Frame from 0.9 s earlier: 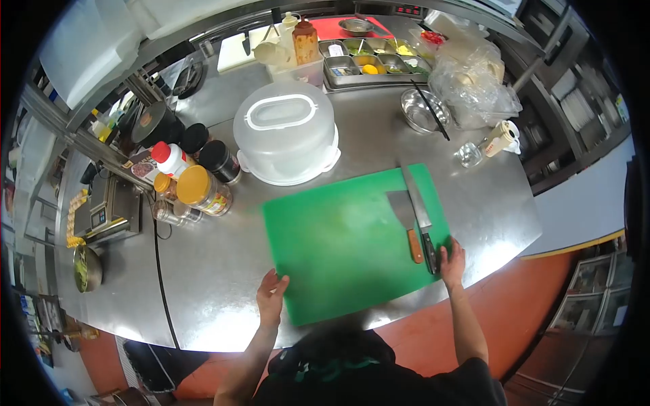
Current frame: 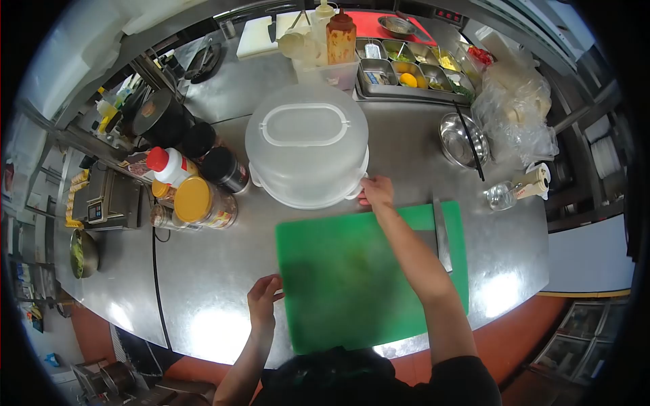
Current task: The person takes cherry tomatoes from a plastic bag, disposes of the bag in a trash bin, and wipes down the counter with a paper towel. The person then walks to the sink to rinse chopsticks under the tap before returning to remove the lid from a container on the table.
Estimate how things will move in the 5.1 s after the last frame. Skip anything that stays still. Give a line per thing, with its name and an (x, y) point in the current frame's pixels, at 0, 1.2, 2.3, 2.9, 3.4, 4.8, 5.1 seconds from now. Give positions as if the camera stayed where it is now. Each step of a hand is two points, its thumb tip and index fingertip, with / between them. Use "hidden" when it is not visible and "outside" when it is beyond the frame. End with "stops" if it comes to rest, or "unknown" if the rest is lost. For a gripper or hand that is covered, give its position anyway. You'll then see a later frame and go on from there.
translucent plastic dome lid with white handle: (307, 137) (217, 346) (190, 324) (188, 319) (131, 317) (112, 278) (112, 278)
round white container base: (308, 173) (244, 360) (201, 333) (213, 309) stops
left hand: (274, 280)/(278, 277) (186, 359)/(193, 349) (142, 331)/(141, 310) (130, 337)/(143, 320) (95, 371)/(92, 349) (145, 370)/(151, 366) (136, 404)/outside
right hand: (363, 181)/(362, 185) (290, 369)/(287, 358) (244, 315)/(253, 317) (218, 329)/(219, 313) (186, 384)/(168, 349) (171, 377)/(173, 374) (186, 387)/(189, 386)

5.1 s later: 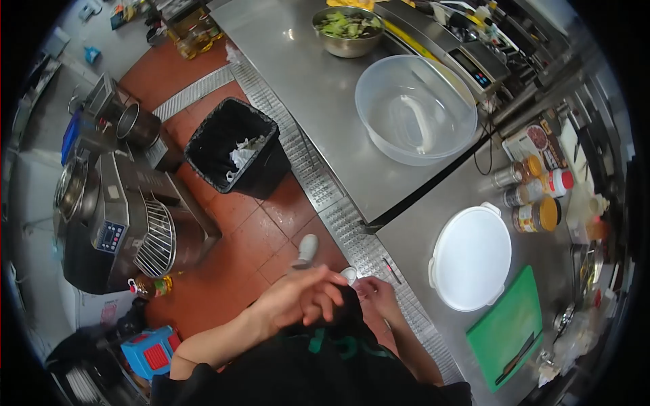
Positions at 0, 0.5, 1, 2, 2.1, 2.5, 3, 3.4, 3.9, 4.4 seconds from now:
left hand: (321, 265)/(343, 285) (135, 193)/(132, 264) (160, 117)/(169, 126) (210, 248)/(208, 253) (210, 247)/(208, 252) (209, 208)/(208, 210) (189, 206)/(188, 212) (205, 191)/(205, 193) (220, 251)/(221, 247) (277, 298)/(276, 292)
right hand: (362, 283)/(359, 282) (311, 266)/(314, 266) (302, 267)/(302, 271) (326, 349)/(324, 348) (324, 348)/(322, 347) (287, 319)/(288, 320) (256, 260)/(256, 264) (210, 190)/(210, 195) outside outside

